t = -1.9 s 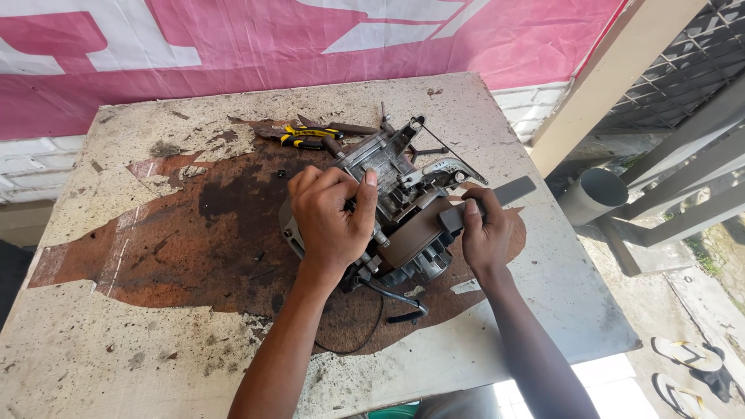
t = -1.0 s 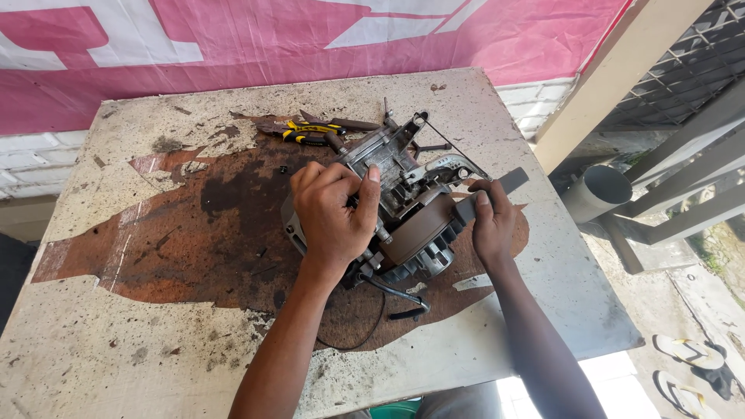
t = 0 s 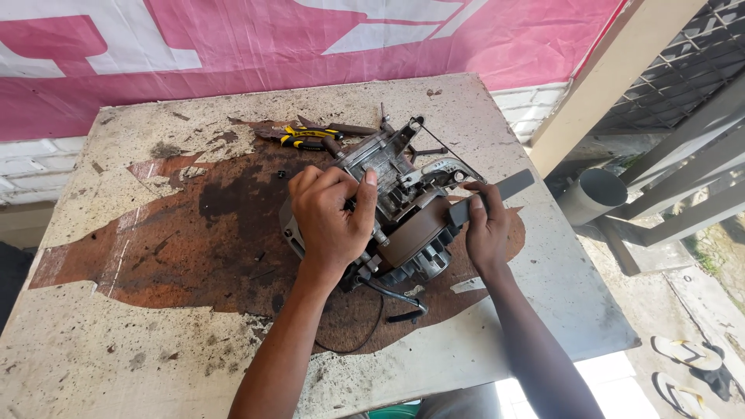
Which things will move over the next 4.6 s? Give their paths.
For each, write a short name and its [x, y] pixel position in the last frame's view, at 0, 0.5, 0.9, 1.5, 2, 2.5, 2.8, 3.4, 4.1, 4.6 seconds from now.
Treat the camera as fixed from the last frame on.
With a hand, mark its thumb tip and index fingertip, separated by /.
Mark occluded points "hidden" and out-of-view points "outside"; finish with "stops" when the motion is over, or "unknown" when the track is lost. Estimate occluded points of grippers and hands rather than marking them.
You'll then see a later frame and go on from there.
right hand: [480, 195]/[465, 186] [468, 206]/[459, 194] [459, 209]/[460, 191] [478, 191]/[475, 180] [466, 199]/[462, 189] [460, 204]/[460, 189] [466, 199]/[466, 188] [471, 196]/[465, 188] [462, 214]/[456, 198] [475, 198]/[470, 187]

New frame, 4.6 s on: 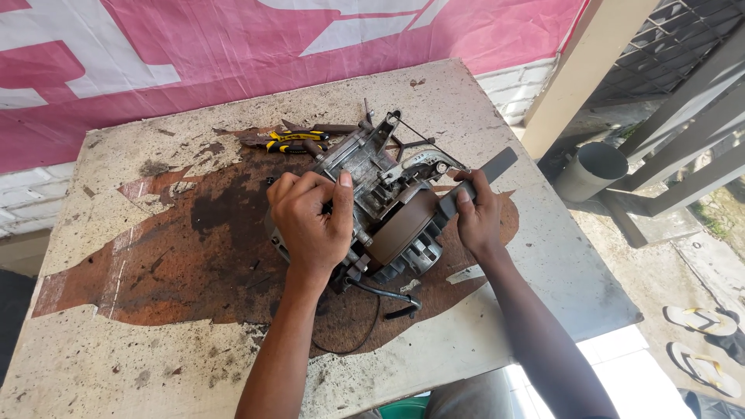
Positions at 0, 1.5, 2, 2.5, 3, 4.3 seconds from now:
right hand: [459, 190]/[454, 178] [455, 193]/[445, 184] [462, 188]/[453, 184] [445, 204]/[444, 193] [455, 193]/[448, 185] [456, 193]/[451, 183]

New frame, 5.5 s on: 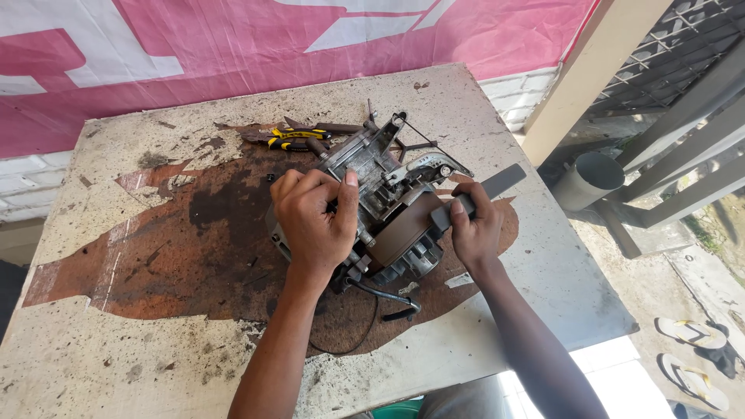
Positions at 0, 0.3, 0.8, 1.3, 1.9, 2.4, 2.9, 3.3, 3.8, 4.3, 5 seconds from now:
right hand: [453, 202]/[450, 196] [464, 191]/[455, 190] [447, 209]/[448, 200] [461, 193]/[453, 194] [458, 196]/[452, 192] [459, 198]/[452, 194] [468, 187]/[460, 186] [468, 188]/[460, 188] [453, 204]/[444, 198] [464, 192]/[455, 191] [464, 194]/[456, 190]

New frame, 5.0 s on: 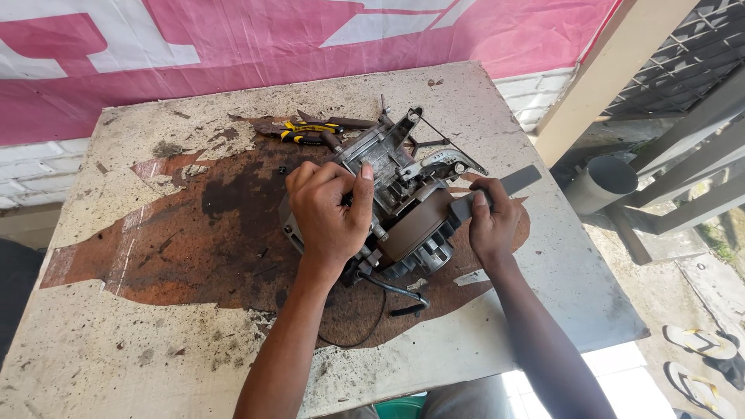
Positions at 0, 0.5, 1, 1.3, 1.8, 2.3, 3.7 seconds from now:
flat dark metal bar: [495, 192] [499, 191] [487, 199] [515, 185] [470, 202] [470, 184] [481, 194]
left hand: [366, 165]/[362, 206] [366, 163]/[364, 204] [368, 166]/[365, 204] [363, 162]/[365, 203] [340, 142]/[350, 185] [346, 145]/[351, 189] [348, 147]/[352, 191]
right hand: [477, 193]/[469, 188] [475, 193]/[470, 186] [462, 205]/[457, 198] [497, 175]/[487, 186] [468, 192]/[452, 187] [413, 252]/[445, 181] [416, 260]/[448, 185]

